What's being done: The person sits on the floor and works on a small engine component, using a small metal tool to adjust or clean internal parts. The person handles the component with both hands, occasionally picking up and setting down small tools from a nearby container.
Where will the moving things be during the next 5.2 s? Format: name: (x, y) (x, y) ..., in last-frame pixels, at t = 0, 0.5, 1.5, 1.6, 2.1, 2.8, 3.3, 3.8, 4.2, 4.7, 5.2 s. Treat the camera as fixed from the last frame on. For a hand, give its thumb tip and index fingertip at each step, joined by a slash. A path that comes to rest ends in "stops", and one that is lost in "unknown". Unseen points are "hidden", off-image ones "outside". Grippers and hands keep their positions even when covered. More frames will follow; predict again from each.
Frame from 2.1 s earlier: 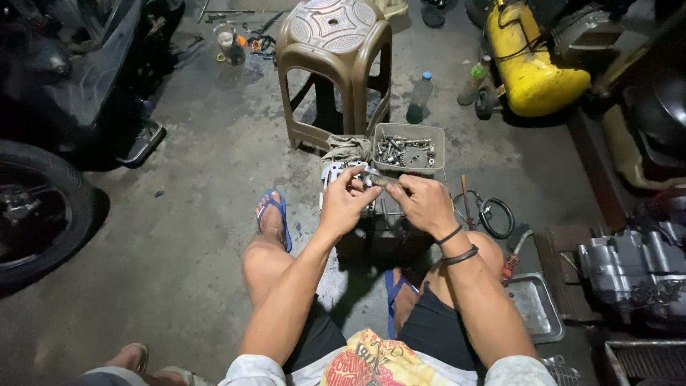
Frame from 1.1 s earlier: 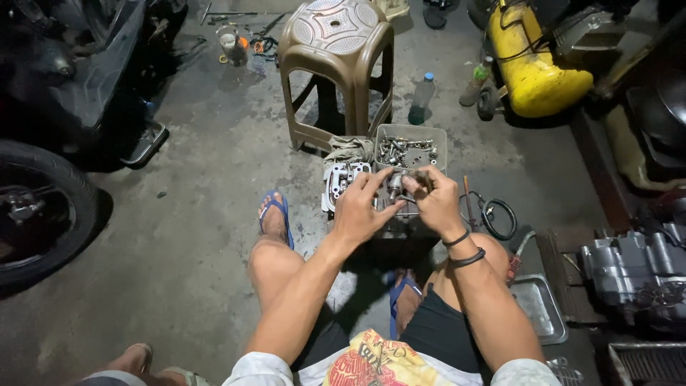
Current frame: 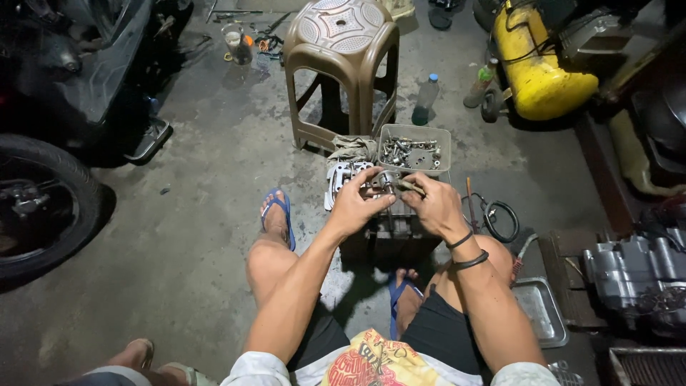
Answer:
right hand: (395, 192)/(404, 180) (406, 184)/(416, 192) (409, 180)/(425, 189) (410, 182)/(428, 187) (421, 183)/(442, 188) (421, 185)/(440, 189) (412, 184)/(428, 186) (416, 183)/(430, 184) (419, 183)/(436, 184) (415, 174)/(426, 179) (415, 177)/(430, 182)

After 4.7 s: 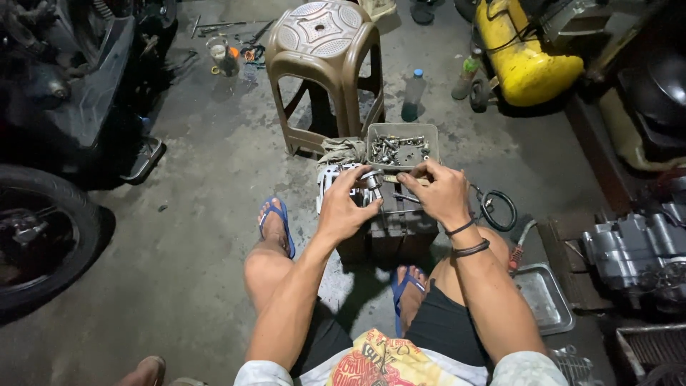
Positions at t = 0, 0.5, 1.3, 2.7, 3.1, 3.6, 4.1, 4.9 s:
small metal camshaft with bearing: (372, 182) (373, 183) (374, 190) (366, 184) (363, 181) (364, 183) (371, 192) (374, 200)
folded strip of sandpaper: (393, 179) (393, 180) (388, 180) (397, 183) (387, 176) (383, 176) (380, 180) (394, 193)
left hand: (379, 204)/(369, 168) (382, 207)/(371, 170) (385, 207)/(375, 177) (379, 199)/(358, 173) (377, 200)/(360, 172) (378, 200)/(360, 174) (388, 209)/(372, 179) (394, 218)/(376, 176)
right hand: (401, 172)/(413, 175) (401, 174)/(417, 178) (396, 174)/(410, 180) (401, 174)/(396, 180) (395, 170)/(406, 186) (394, 171)/(401, 180) (388, 173)/(396, 177) (377, 189)/(392, 182)

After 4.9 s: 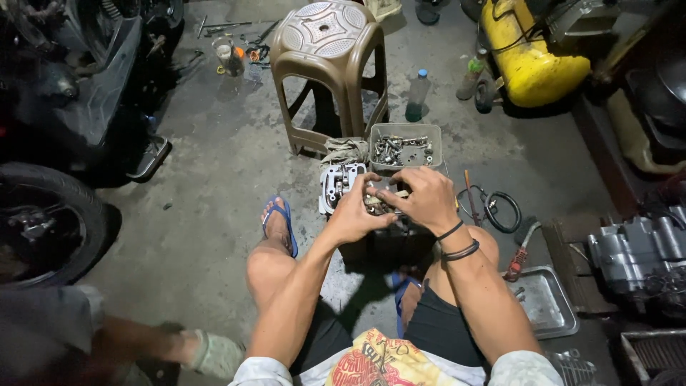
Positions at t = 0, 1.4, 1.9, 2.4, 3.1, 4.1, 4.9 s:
small metal camshaft with bearing: (376, 200) (380, 197) (373, 192) (378, 194) (377, 196) (384, 180) (379, 183)
folded strip of sandpaper: (397, 194) (384, 188) (388, 183) (384, 185) (379, 179) (418, 168) (397, 176)
left hand: (396, 219)/(379, 176) (390, 212)/(382, 181) (388, 210)/(371, 178) (389, 210)/(374, 176) (390, 213)/(375, 171) (394, 203)/(375, 164) (393, 206)/(377, 167)
right hand: (380, 189)/(395, 183) (390, 176)/(406, 178) (394, 176)/(407, 175) (391, 178)/(403, 178) (388, 177)/(384, 177) (398, 165)/(399, 167) (411, 164)/(415, 169)

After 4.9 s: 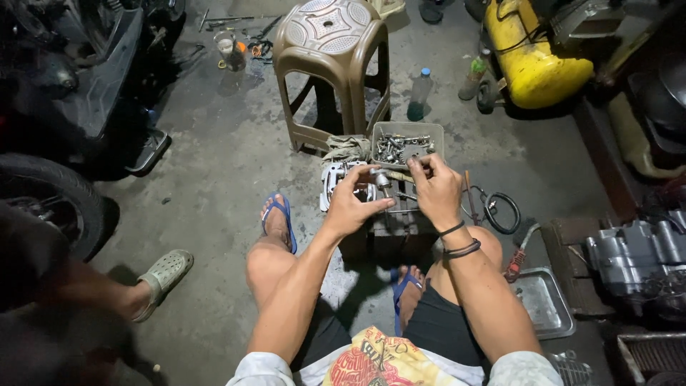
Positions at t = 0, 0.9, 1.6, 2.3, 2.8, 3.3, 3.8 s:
small metal camshaft with bearing: (382, 181) (373, 180) (386, 195) (370, 179) (389, 198) (397, 200) (394, 180)
folded strip of sandpaper: (399, 175) (399, 178) (393, 187) (401, 177) (389, 188) (409, 185) (406, 180)
left hand: (395, 205)/(380, 166) (390, 200)/(366, 165) (395, 217)/(387, 179) (382, 196)/(358, 157) (401, 218)/(383, 171) (409, 221)/(388, 175) (391, 200)/(373, 159)
right hand: (413, 163)/(417, 168) (415, 161)/(418, 170) (406, 167)/(412, 174) (419, 163)/(421, 168) (404, 171)/(409, 175) (415, 167)/(398, 174) (402, 169)/(400, 180)

